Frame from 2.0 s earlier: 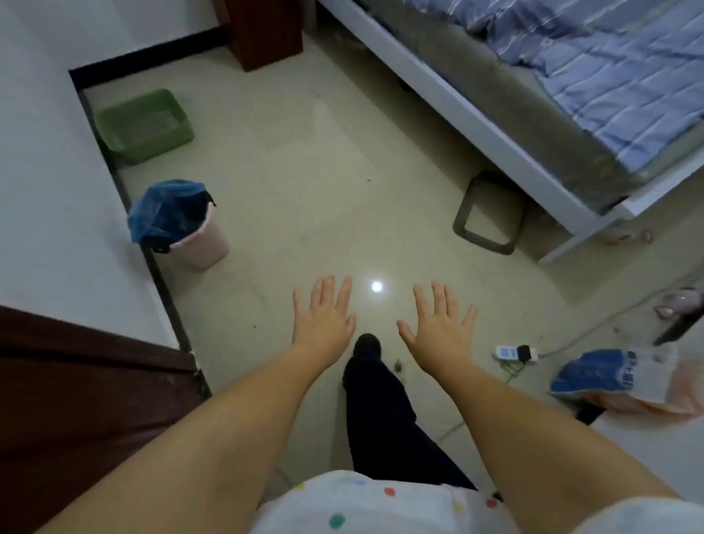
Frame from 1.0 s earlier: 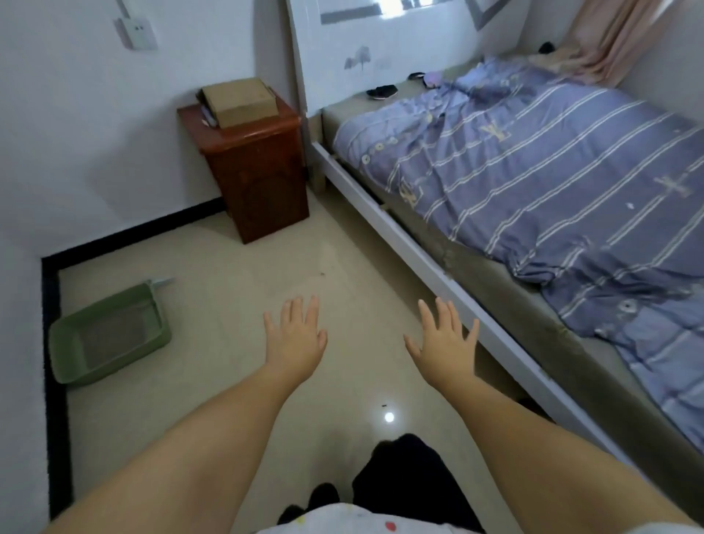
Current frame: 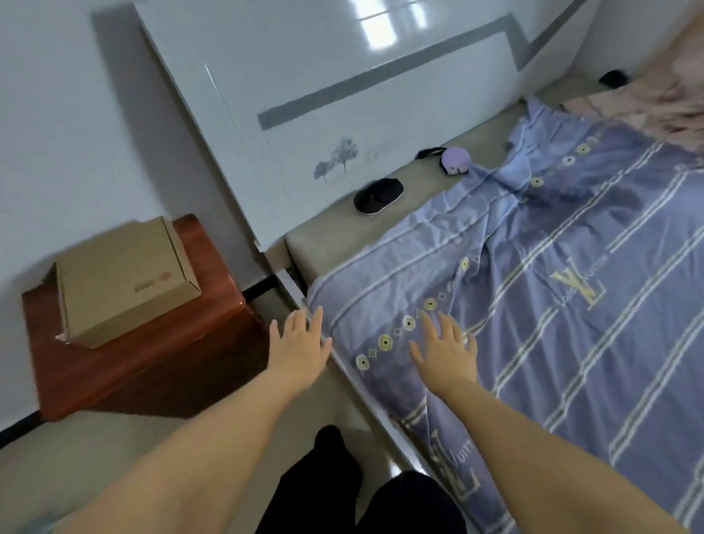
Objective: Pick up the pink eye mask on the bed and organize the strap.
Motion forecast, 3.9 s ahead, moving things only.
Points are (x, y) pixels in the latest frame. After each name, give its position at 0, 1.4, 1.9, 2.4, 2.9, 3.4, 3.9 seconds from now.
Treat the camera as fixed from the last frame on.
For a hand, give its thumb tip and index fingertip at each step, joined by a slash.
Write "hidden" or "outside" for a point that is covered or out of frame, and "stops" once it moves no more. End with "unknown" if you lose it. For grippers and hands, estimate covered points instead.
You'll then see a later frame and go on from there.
pink eye mask: (378, 195) (360, 239) (350, 222) (405, 169) (429, 95) (444, 96) (460, 101)
left hand: (327, 334)/(316, 303) (356, 234)/(352, 240) (333, 180)/(331, 147) (408, 109)/(373, 145) (416, 160)/(435, 163) (440, 227)/(453, 254) (431, 114)/(439, 65)
right hand: (410, 341)/(423, 311) (370, 242)/(371, 228) (350, 182)/(346, 196) (404, 131)/(401, 126) (446, 68)/(427, 62) (462, 67)/(453, 55) (469, 87)/(463, 76)

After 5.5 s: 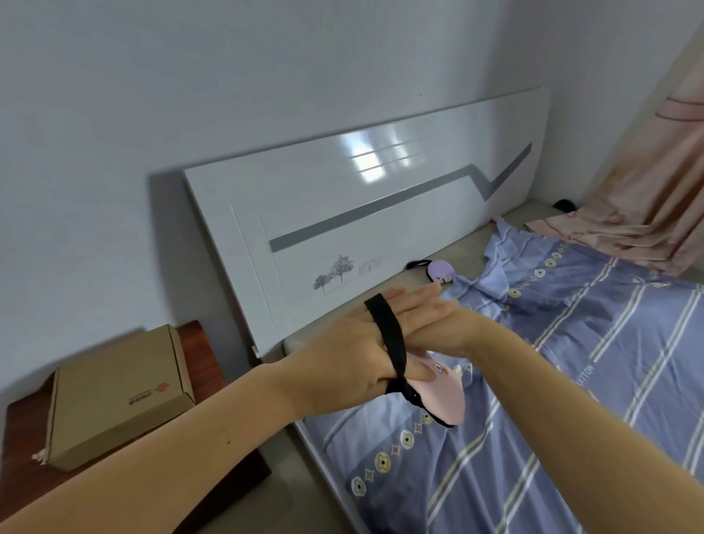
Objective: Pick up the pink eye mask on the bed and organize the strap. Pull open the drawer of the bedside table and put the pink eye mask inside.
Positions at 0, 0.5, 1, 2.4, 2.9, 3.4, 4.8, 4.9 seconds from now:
pink eye mask: (436, 388) (369, 357) (230, 438) (221, 477) (253, 532) outside hidden hidden
wooden bedside table drawer: hidden hidden (74, 506) (162, 495) (184, 526) (214, 501) stops
left hand: (397, 359)/(400, 358) (336, 351)/(346, 327) (165, 462)/(197, 434) outside outside outside (276, 339)/(280, 307) (322, 328)/(322, 298)

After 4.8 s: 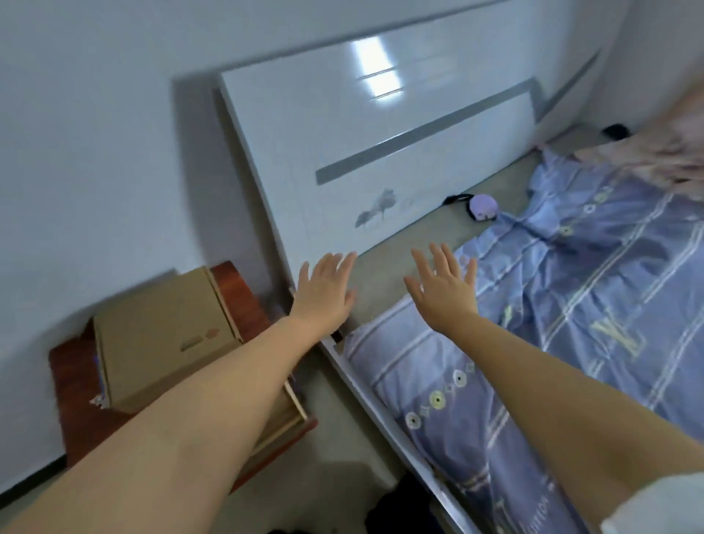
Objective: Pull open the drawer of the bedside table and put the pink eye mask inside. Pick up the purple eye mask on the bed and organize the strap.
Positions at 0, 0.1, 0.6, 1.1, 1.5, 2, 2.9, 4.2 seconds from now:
purple eye mask: (482, 207) (482, 207) (482, 207) (486, 206) (477, 221) (488, 255) outside outside
left hand: (351, 288)/(351, 252) (397, 274)/(395, 241) (462, 255)/(458, 241) (484, 211)/(476, 191) (482, 234)/(482, 233) (468, 244)/(462, 245) outside/(279, 528) unknown
right hand: (409, 277)/(416, 250) (453, 270)/(460, 245) (499, 266)/(504, 257) (479, 268)/(485, 263) (479, 268)/(485, 262) (494, 254)/(504, 263) outside (366, 433)/(349, 400)

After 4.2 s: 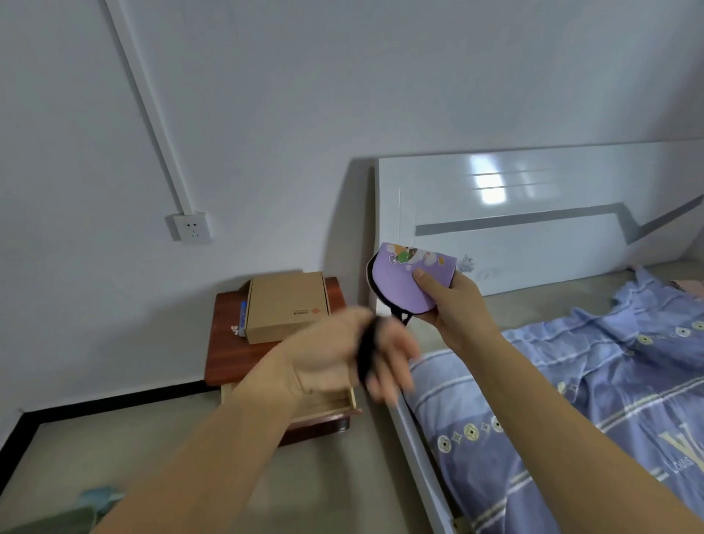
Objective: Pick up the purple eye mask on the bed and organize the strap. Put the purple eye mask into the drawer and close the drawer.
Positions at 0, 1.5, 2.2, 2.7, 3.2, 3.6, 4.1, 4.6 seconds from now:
purple eye mask: (409, 277) (382, 371) (345, 324) (303, 375) (297, 390) (297, 390) (297, 390) hidden
wooden bedside table drawer: (313, 405) (313, 405) (313, 405) (313, 405) (313, 405) (313, 405) (292, 400) (287, 378)
left hand: (400, 288)/(421, 312) (358, 358)/(377, 341) (312, 314)/(326, 319) (285, 391)/(289, 392) (284, 394)/(287, 400) (271, 415)/(277, 419) (245, 418)/(245, 418) (240, 381)/(243, 372)
right hand: (416, 269)/(412, 259) (372, 302)/(362, 315) (365, 309)/(360, 315) (319, 372)/(319, 377) (316, 386)/(315, 391) (320, 404)/(314, 412) (332, 402)/(330, 403) (323, 367)/(320, 361)

